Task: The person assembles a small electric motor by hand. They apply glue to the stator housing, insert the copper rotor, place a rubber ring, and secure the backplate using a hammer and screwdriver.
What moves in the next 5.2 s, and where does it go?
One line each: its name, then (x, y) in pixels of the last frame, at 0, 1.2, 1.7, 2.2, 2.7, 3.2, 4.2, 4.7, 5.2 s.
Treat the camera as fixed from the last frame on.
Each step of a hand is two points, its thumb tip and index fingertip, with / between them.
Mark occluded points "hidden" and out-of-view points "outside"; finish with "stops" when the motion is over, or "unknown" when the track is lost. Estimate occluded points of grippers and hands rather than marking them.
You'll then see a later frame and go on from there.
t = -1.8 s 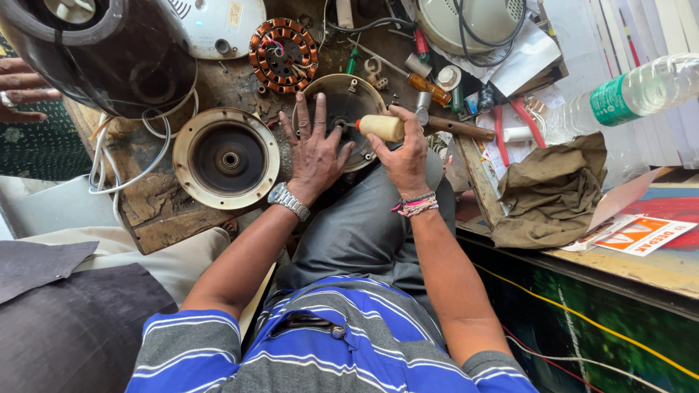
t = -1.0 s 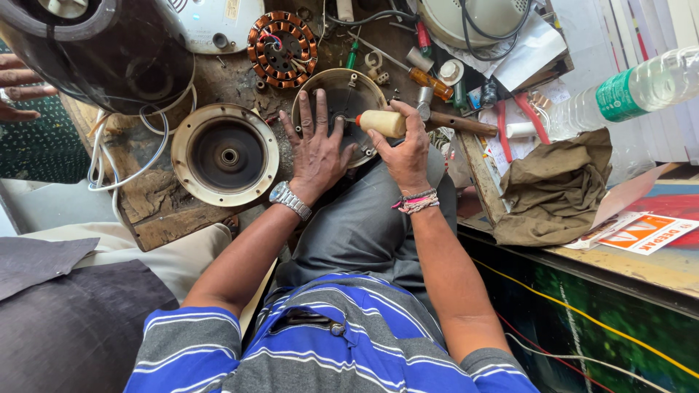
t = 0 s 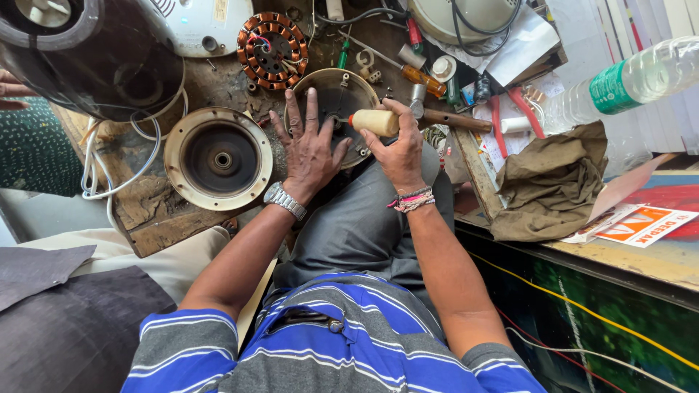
squeeze bottle with red cap: (374, 122) (374, 123) (373, 123) (373, 121) (378, 119) (393, 124) (413, 127) (387, 143) (410, 126)
left hand: (349, 141)/(332, 121) (349, 145)/(332, 120) (351, 145)/(332, 118) (348, 147)/(332, 119) (352, 146)/(335, 107) (339, 84)/(328, 90) (341, 158)/(331, 165) (355, 144)/(334, 138) (319, 153)/(328, 168)
right hand: (364, 131)/(386, 101) (362, 131)/(387, 101) (363, 130)/(388, 100) (362, 131)/(388, 98) (369, 127)/(401, 95) (413, 120)/(405, 107) (437, 117)/(404, 111) (413, 141)/(399, 126) (436, 124)/(416, 114)

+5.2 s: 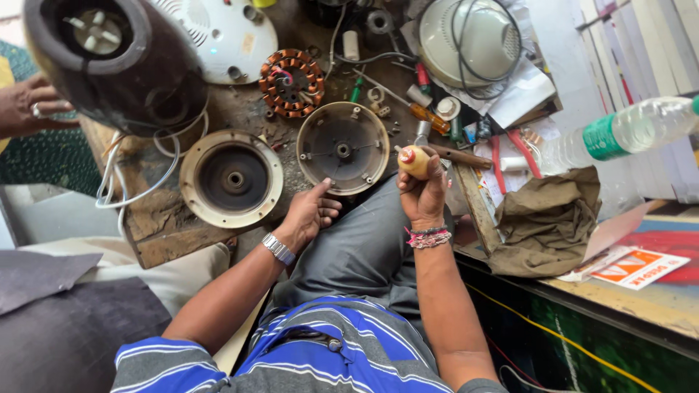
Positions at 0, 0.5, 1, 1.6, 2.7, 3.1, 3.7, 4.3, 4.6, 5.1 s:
squeeze bottle with red cap: (414, 162) (430, 179) (422, 177) (409, 136) (377, 183) (442, 175) (400, 151) (384, 148) stops
deep round motor housing: (343, 148) (351, 131) (418, 21) (402, 44) stops
cream motor cover plate: (232, 178) (232, 178) (232, 178) (233, 171) (249, 160) (352, 155) (346, 147) stops
left hand: (326, 180)/(333, 196) (327, 174)/(332, 188) (403, 38)/(405, 57) (302, 181)/(269, 181) (258, 189)/(254, 191) (344, 193)/(348, 188) (354, 186)/(340, 152) (358, 177)/(343, 147) stops
right hand: (439, 161)/(420, 150) (457, 176)/(432, 160) (451, 173)/(426, 158) (430, 136)/(413, 129) (408, 175)/(382, 167) (468, 172)/(437, 163) (386, 157)/(419, 128) (371, 155)/(397, 133) stops

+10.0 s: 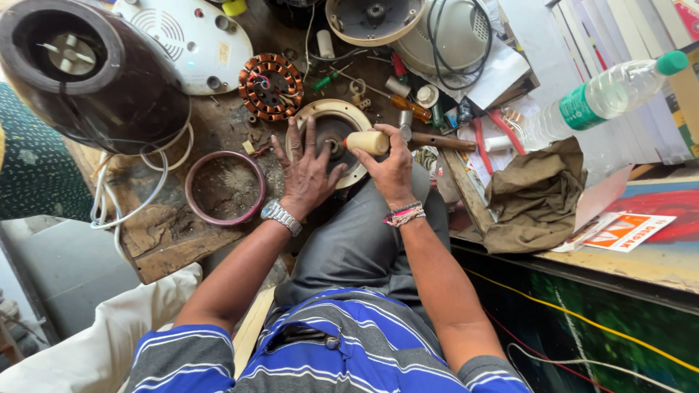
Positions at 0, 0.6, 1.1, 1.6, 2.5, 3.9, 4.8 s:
squeeze bottle with red cap: (367, 142) (367, 143) (367, 144) (368, 143) (520, 91) (503, 89) (503, 89)
olive-brown rag: (533, 196) (533, 196) (533, 196) (533, 196) (533, 196) (381, 185) (497, 184)
left hand: (345, 166)/(327, 139) (347, 168)/(329, 140) (346, 169)/(327, 140) (345, 168)/(327, 142) (338, 175)/(324, 151) (363, 175)/(383, 174) (339, 184)/(330, 169)
right hand: (355, 150)/(379, 126) (355, 150)/(379, 127) (355, 151)/(378, 127) (356, 152)/(380, 128) (504, 91)/(539, 69) (380, 208)/(402, 183) (523, 207)/(523, 209)

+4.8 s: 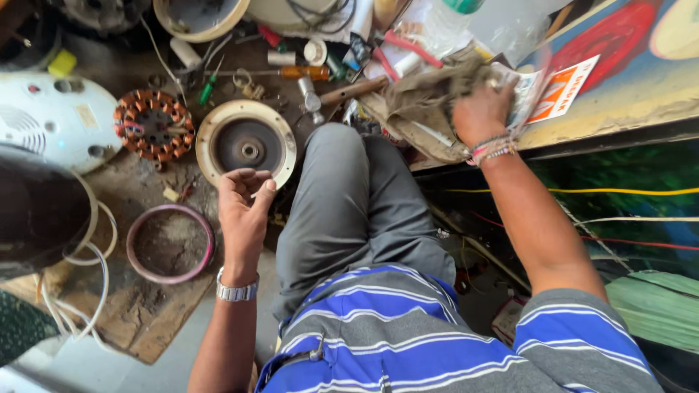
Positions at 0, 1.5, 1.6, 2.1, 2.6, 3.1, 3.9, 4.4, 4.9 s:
copper-wound stator with shaft: (154, 126) (153, 111) (142, 104) (260, 136) (284, 136) (298, 139) stops
left hand: (270, 182)/(254, 171) (140, 85)/(136, 112) (123, 77)/(120, 100) (212, 103)/(213, 112) (189, 90)/(191, 93) (194, 120)/(205, 120) (218, 102)/(216, 110) (219, 110)/(222, 119) (205, 92)/(222, 101)
right hand: (463, 108)/(465, 110) (276, 163)/(269, 155) (275, 157)/(269, 148) (286, 100)/(247, 97) (306, 108)/(280, 99) (324, 113)/(294, 105) stops

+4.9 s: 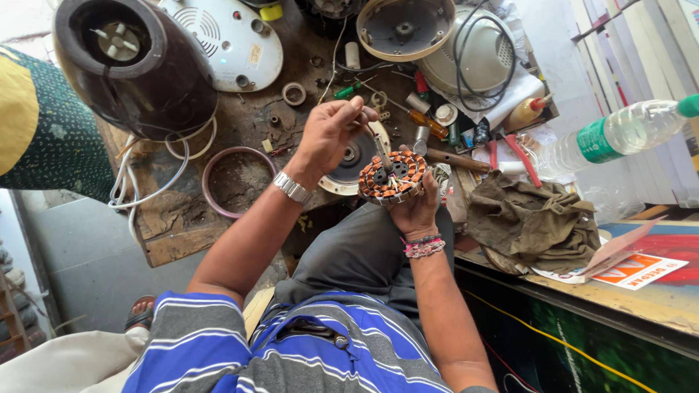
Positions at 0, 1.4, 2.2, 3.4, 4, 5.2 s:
cream motor cover plate: (349, 157) (349, 157) (349, 157) (345, 154) (327, 100) (382, 119)
copper-wound stator with shaft: (393, 177) (393, 177) (391, 178) (411, 176) (414, 187) (402, 162)
left hand: (357, 100)/(363, 113) (361, 109)/(368, 111) (352, 109)/(345, 121) (329, 194)/(333, 199) (308, 140)/(307, 134) (335, 158)/(337, 146)
right hand: (431, 171)/(401, 148) (429, 174)/(401, 149) (428, 174)/(400, 149) (462, 175)/(403, 151) (444, 181)/(429, 158) (439, 146)/(404, 139)

